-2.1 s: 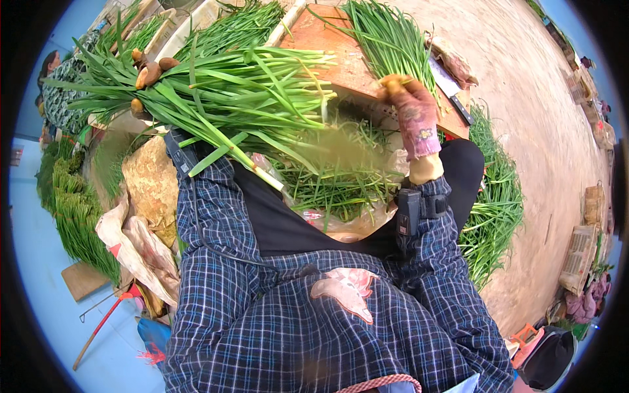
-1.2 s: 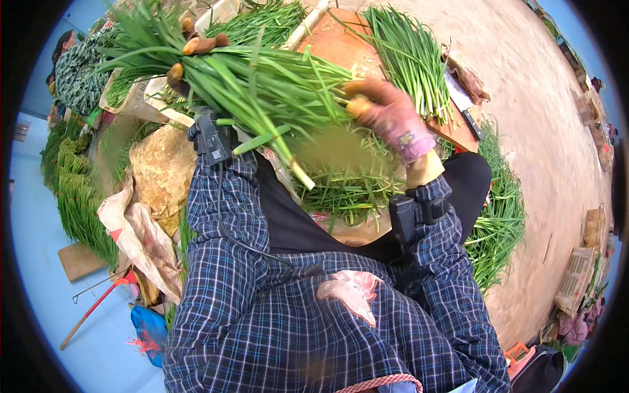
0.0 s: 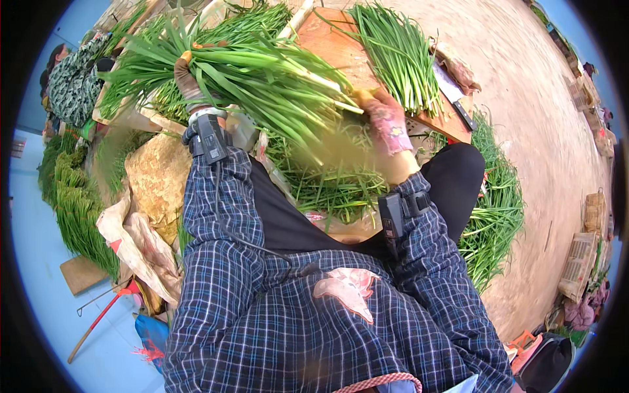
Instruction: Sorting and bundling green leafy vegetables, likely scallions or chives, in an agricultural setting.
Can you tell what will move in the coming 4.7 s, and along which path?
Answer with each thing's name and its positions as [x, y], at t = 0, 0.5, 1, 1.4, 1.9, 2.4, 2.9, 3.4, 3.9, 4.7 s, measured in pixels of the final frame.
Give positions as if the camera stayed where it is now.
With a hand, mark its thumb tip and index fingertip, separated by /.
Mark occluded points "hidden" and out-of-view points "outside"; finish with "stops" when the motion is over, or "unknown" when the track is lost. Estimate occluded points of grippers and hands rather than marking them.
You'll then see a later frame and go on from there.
large bunch of green scallions: [251, 79] [258, 74] [253, 73] [254, 72] [264, 75] [253, 74] [246, 80] [239, 83] stops
left hand: [185, 54]/[198, 43] [188, 52]/[203, 44] [183, 54]/[198, 46] [184, 53]/[199, 46] [196, 47]/[207, 41] [178, 55]/[194, 46] [175, 62]/[194, 34] [168, 66]/[186, 38] [155, 77]/[172, 40] [174, 69]/[181, 31]
right hand: [360, 93]/[357, 92] [359, 87]/[361, 83] [365, 84]/[368, 82] [333, 79]/[337, 79] [363, 90]/[366, 85] [345, 89]/[352, 87] [337, 79]/[340, 75] [372, 133]/[376, 135] [342, 90]/[344, 88] [332, 104]/[337, 84]

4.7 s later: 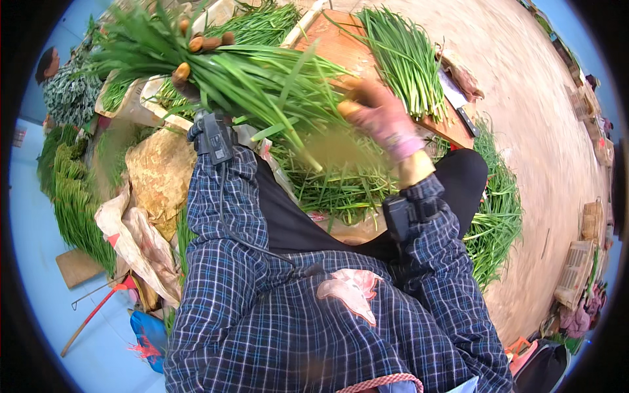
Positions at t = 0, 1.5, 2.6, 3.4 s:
large bunch of green scallions: [251, 81] [233, 89] [299, 85] [265, 54]
left hand: [183, 64]/[191, 26] [141, 88]/[152, 57] [265, 27]/[286, 27] [190, 65]/[204, 52]
right hand: [341, 107]/[345, 86] [390, 162]/[392, 145] [301, 68]/[300, 52] [345, 105]/[341, 93]

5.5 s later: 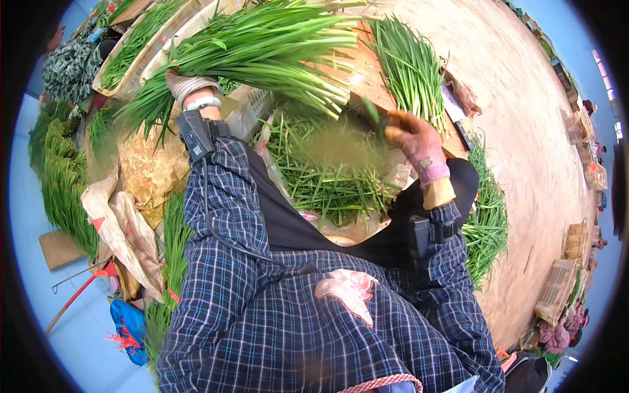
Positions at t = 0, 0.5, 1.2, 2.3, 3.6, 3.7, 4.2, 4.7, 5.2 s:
large bunch of green scallions: [251, 49] [253, 54] [265, 54] [249, 68] [255, 73] [240, 74] [248, 72] [245, 73] [242, 74]
left hand: [170, 62]/[180, 48] [177, 56]/[187, 44] [177, 54]/[192, 41] [165, 69]/[188, 43] [167, 54]/[180, 43] [163, 59]/[175, 45] [169, 56]/[180, 42] unknown
right hand: [386, 119]/[389, 109] [380, 87]/[373, 92] [356, 83]/[355, 78] [404, 120]/[399, 120] [356, 96]/[356, 88] [337, 99]/[339, 86] [358, 88]/[359, 87] [385, 119]/[382, 119] [384, 159]/[387, 148]

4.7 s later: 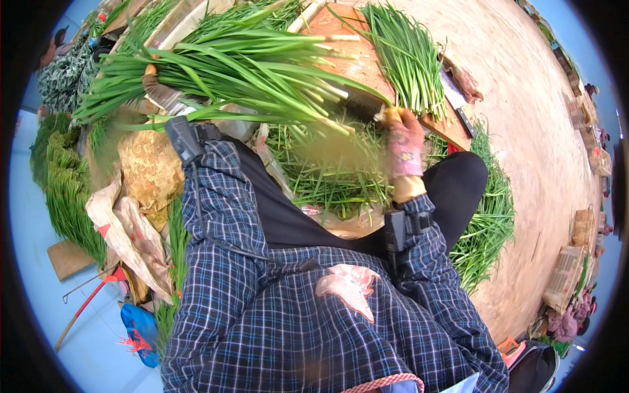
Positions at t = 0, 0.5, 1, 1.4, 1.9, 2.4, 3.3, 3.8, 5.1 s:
large bunch of green scallions: [241, 68] [239, 68] [236, 69] [241, 68] [247, 66] [254, 75] [330, 69] [340, 54] [340, 54]
right hand: [388, 110]/[385, 110] [388, 151]/[392, 140] [357, 105]/[355, 102] [392, 117]/[391, 112] [345, 90]/[346, 73] [361, 90]/[356, 87] [372, 106]/[372, 103] [390, 76]/[389, 76] [376, 125]/[371, 123]

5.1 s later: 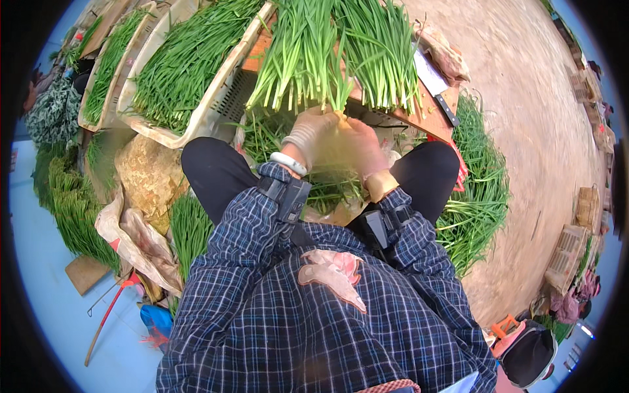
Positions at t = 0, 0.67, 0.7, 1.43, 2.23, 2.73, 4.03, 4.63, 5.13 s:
left hand: [339, 110]/[338, 109] [334, 110]/[334, 109] [334, 109]/[335, 109] [336, 114]/[334, 108] [342, 113]/[338, 114] [343, 121]/[335, 115] [334, 123]/[328, 125] [331, 126]/[327, 127] [325, 125]/[324, 124]
right hand: [343, 123]/[340, 120] [343, 129]/[341, 126] [345, 125]/[341, 124] [346, 126]/[342, 124] [359, 124]/[351, 126] [363, 125]/[359, 129] [351, 130]/[349, 134] [342, 132]/[340, 129] [336, 135]/[333, 133]

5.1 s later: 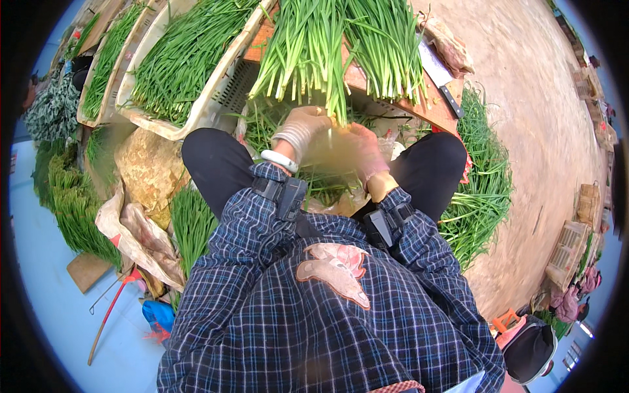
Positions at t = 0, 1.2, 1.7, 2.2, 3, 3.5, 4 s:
single scallion stalk: [337, 81] [321, 121] [326, 119] [209, 88] [368, 44] [411, 42] hidden
left hand: [329, 117]/[327, 116] [332, 154]/[335, 146] [324, 148]/[326, 144] [221, 96]/[227, 79] [338, 105]/[341, 101] [368, 103]/[359, 88] [370, 116]/[373, 111]
right hand: [340, 127]/[336, 126] [349, 174]/[353, 163] [337, 156]/[331, 148] [346, 192]/[349, 191] [340, 120]/[343, 109] [402, 60]/[406, 59] [398, 85]/[408, 88]

